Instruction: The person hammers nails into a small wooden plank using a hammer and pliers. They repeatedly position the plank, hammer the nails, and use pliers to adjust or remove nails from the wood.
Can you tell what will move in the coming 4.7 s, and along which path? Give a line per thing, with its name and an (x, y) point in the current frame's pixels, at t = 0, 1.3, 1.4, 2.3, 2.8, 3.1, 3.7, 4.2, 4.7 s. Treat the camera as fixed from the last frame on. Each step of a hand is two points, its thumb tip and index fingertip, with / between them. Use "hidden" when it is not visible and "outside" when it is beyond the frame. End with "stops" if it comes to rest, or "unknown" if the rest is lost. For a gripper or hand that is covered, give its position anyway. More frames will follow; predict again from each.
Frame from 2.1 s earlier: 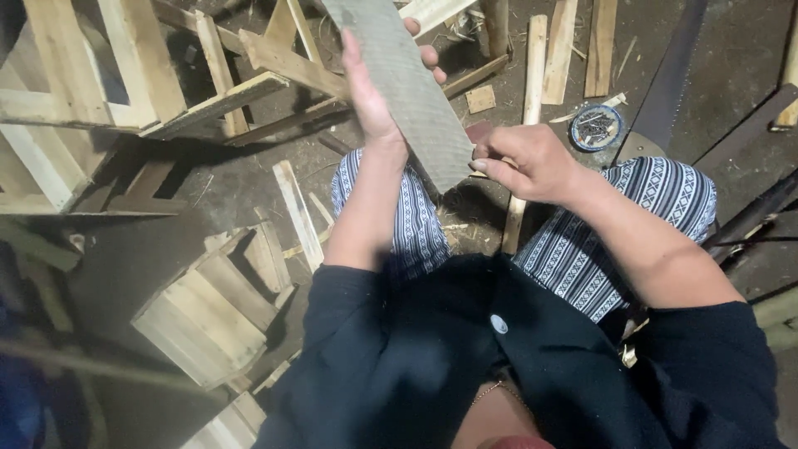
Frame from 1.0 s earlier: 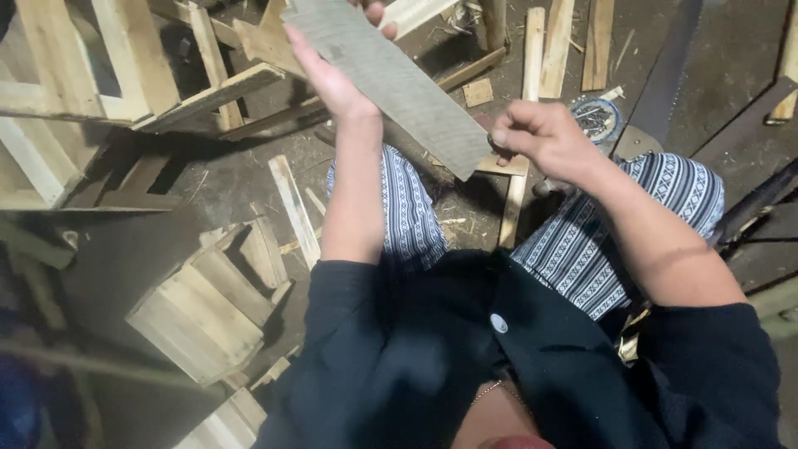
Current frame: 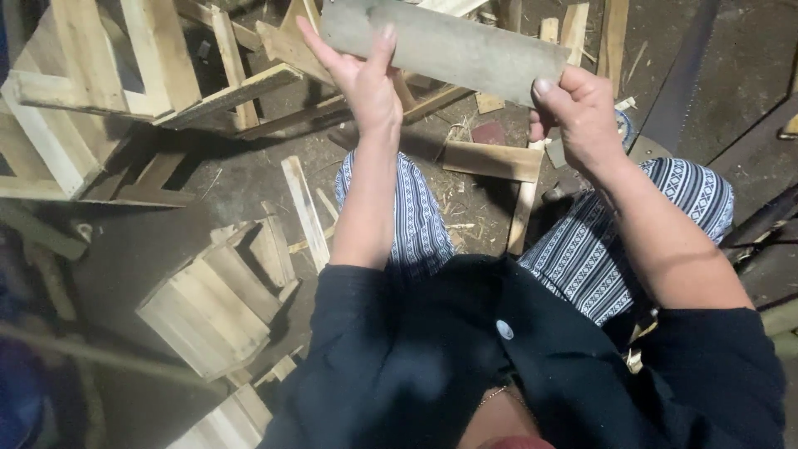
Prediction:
small grey wooden plank: (443, 50) (409, 65) (407, 66) (419, 79) (407, 81) (408, 106) (399, 91) (415, 99) (410, 94)
red-handled pliers: hidden hidden hidden hidden hidden (655, 219) (655, 219) (631, 208) (639, 145)
left hand: (391, 38)/(300, 21) (344, 45)/(325, 35) (340, 45)/(318, 34) (381, 45)/(396, 41) (401, 64)/(416, 43) (373, 67)/(395, 49) (376, 63)/(383, 46) (387, 61)/(414, 46) (374, 68)/(408, 51)
right hand: (538, 83)/(538, 100) (522, 100)/(517, 104) (523, 102)/(513, 107) (501, 125)/(493, 117) (542, 104)/(545, 83) unknown

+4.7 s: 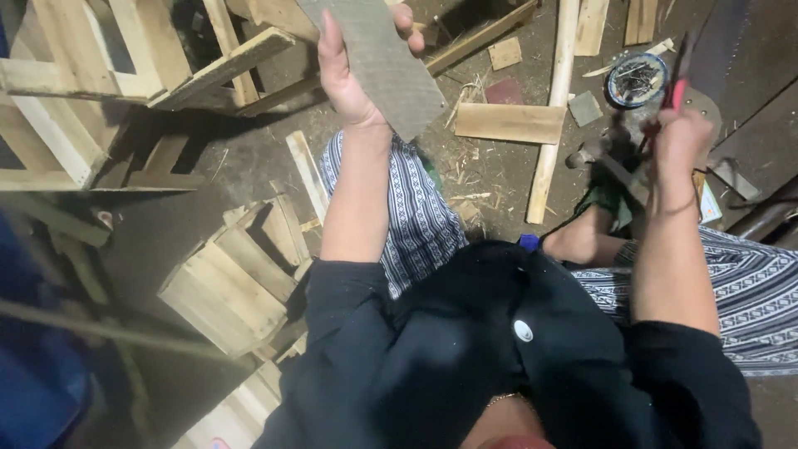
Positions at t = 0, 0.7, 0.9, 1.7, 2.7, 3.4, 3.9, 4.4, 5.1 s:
small grey wooden plank: (380, 52) (386, 61) (389, 61) (407, 64) (414, 75) (386, 74) (368, 65) (355, 50) (362, 57)
red-handled pliers: (676, 95) (494, 188) (489, 187) (479, 201) (472, 209) (517, 156) (586, 125) (630, 107) (624, 113)
left hand: (330, 25)/outside (352, 43)/(394, 18) (357, 45)/(399, 22) (375, 33)/(433, 12) (388, 44)/(442, 6) (343, 25)/(380, 3) (337, 43)/(382, 21) (336, 40)/outside (341, 41)/(379, 8)
right hand: (663, 118)/(662, 117) (505, 237)/(479, 215) (501, 232)/(486, 217) (480, 239)/(469, 233) (475, 217)/(471, 205) (499, 177)/(500, 178) (550, 151)/(549, 149) (591, 128)/(584, 127) (592, 133)/(586, 132)

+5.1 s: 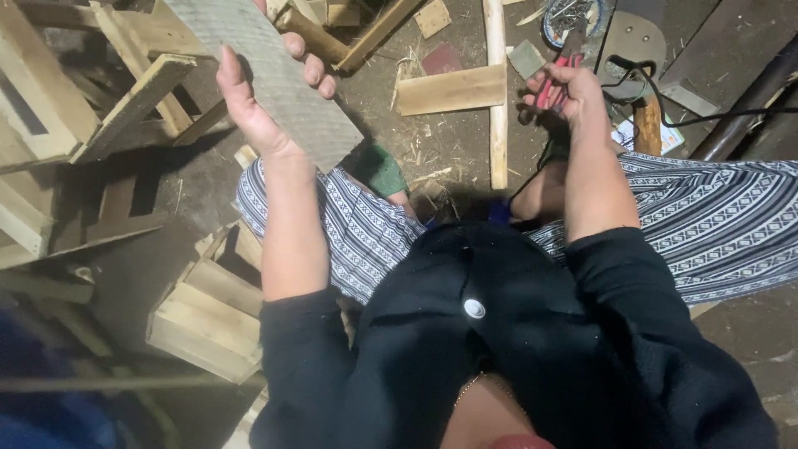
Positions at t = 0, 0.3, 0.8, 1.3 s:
small grey wooden plank: (262, 69) (272, 70) (280, 74) (290, 72)
left hand: (229, 59)/(263, 6) (234, 57)/(266, 8) (233, 56)/(284, 3) (252, 52)/(284, 6)

